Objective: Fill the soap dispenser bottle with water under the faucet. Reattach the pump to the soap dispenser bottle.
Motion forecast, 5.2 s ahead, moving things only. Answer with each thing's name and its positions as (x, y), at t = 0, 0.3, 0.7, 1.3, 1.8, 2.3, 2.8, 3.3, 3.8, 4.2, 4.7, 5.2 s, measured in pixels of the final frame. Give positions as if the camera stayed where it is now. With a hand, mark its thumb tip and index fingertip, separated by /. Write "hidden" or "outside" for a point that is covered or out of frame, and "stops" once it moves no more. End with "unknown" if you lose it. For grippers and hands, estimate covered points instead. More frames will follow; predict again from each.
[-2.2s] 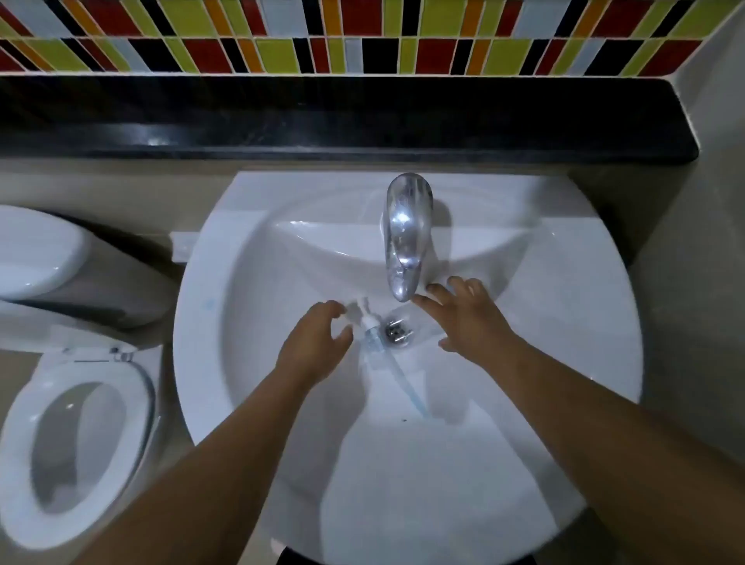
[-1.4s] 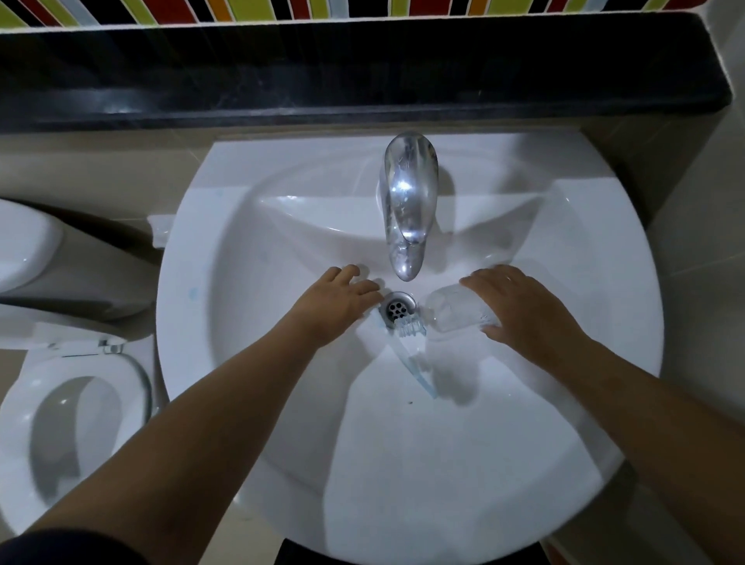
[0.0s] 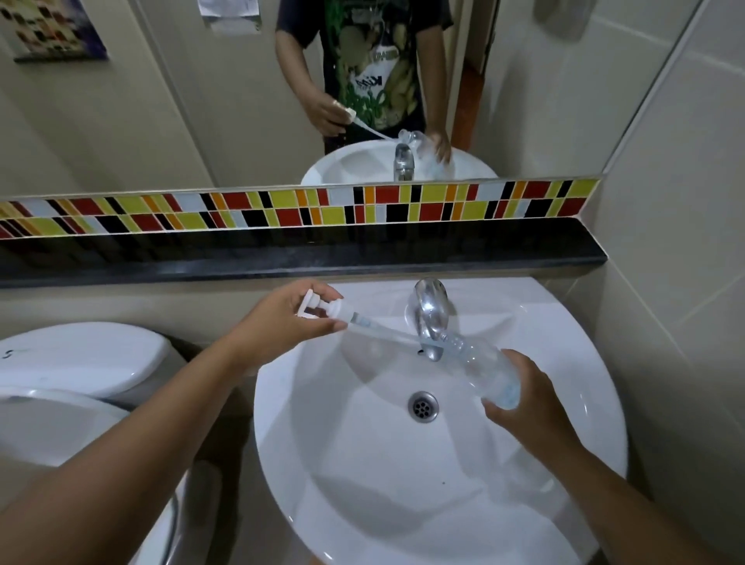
white soap pump with dip tube: (345, 313) (328, 264) (342, 221) (355, 203) (361, 150) (368, 120) (396, 87) (440, 97) (441, 144) (436, 156) (436, 157) (429, 157)
clear plastic soap bottle: (482, 368) (484, 358) (486, 342) (494, 319) (483, 261) (478, 226) (436, 205) (429, 213) stops
left hand: (342, 321)/(340, 304) (328, 268)/(327, 256) (342, 225)/(337, 217) (353, 203)/(349, 197) (360, 147)/(357, 146) (366, 118)/(362, 119) (402, 95)/(389, 90) (443, 109)/(438, 96) (446, 157)/(442, 144) (440, 167)/(433, 156) (442, 168)/(434, 156) (438, 199)/(426, 171)
right hand: (484, 403)/(499, 356) (484, 397)/(498, 351) (483, 381)/(499, 332) (488, 356)/(509, 308) (476, 294)/(499, 249) (470, 255)/(493, 214) (419, 231)/(445, 204) (410, 233)/(429, 212) (412, 230)/(430, 212) (411, 230)/(431, 215) (410, 233)/(431, 214) (408, 249)/(442, 213)

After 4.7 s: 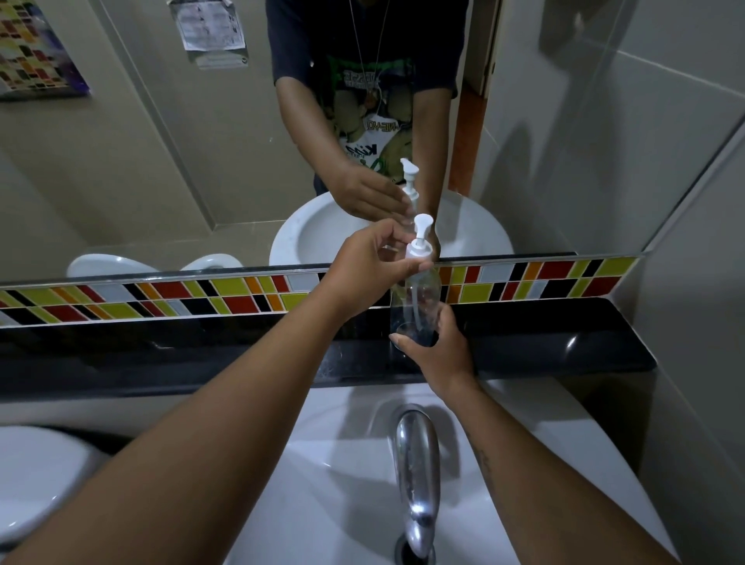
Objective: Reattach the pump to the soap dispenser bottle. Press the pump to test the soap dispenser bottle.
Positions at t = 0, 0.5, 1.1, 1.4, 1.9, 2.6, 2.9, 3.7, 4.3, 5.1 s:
left hand: (428, 265)/(417, 248) (425, 301)/(410, 257) (419, 333)/(404, 293) (416, 342)/(402, 302) stops
right hand: (391, 336)/(419, 306) (390, 354)/(434, 299) (427, 258)/(447, 208) (410, 261)/(412, 232) (397, 261)/(415, 229) (393, 263)/(411, 241) (401, 265)/(411, 225) (401, 258)/(411, 238) (403, 259)/(403, 232) (391, 255)/(408, 228)

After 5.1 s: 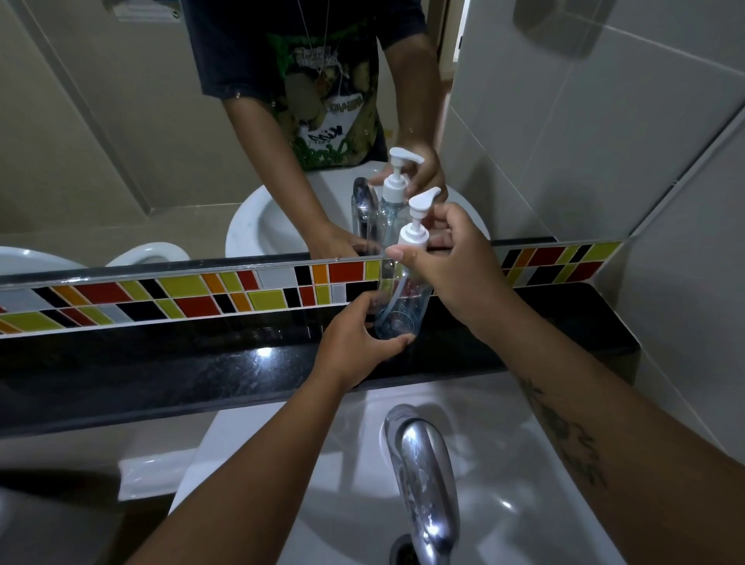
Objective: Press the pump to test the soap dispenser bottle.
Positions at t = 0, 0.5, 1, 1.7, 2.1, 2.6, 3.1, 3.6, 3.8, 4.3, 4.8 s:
clear plastic soap bottle: (403, 297) (403, 298) (402, 297) (401, 298) (401, 298) (398, 296) (398, 294) (398, 296) (396, 295) (387, 292) (385, 292)
left hand: (411, 338)/(390, 295) (411, 337)/(390, 295) (413, 337)/(390, 295) (414, 338)/(393, 297) (412, 338)/(393, 293) (412, 334)/(386, 292) (410, 333)/(386, 291) (405, 342)/(376, 293) (393, 338)/(371, 302) (384, 333)/(363, 297) (328, 342)/(314, 319)
right hand: (391, 245)/(409, 213) (394, 249)/(408, 213) (400, 248)/(399, 215) (394, 245)/(412, 223) (401, 248)/(409, 220) (385, 251)/(408, 225) (431, 208)/(417, 185) (411, 317)/(419, 275) (407, 329)/(412, 293) (398, 330)/(401, 297) (424, 339)/(436, 309)

